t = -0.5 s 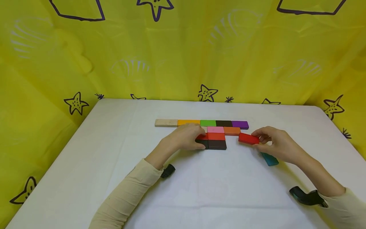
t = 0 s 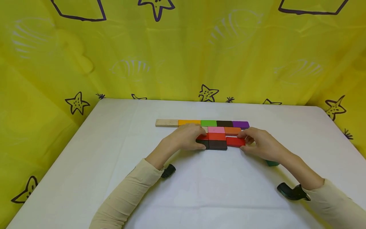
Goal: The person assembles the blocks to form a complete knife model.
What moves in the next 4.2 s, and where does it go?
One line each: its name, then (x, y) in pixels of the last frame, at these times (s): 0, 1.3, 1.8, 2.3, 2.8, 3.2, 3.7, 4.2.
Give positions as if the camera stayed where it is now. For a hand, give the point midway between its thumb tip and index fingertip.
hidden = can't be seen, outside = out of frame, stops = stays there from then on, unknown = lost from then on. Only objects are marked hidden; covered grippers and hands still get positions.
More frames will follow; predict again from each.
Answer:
small teal block: (266, 155) (266, 155) (266, 155) (266, 151) (262, 150) (261, 149) (258, 144) (250, 138)
right hand: (242, 145) (249, 141) (263, 144) (267, 150) (265, 151) (265, 151) (261, 147) (254, 140)

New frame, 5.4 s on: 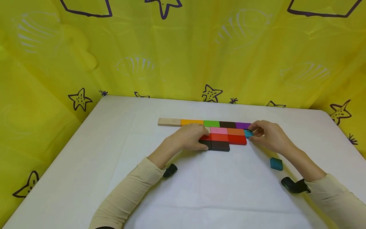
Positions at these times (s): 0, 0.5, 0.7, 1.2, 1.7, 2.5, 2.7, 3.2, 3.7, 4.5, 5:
small blue block: (276, 164) (276, 164) (276, 164) (276, 164) (276, 164) (277, 164) (277, 163) (270, 161) (259, 156) (245, 152) (239, 150)
right hand: (252, 135) (252, 135) (252, 135) (258, 139) (271, 149) (280, 165) (281, 165) (275, 163) (264, 158) (250, 155) (244, 154)

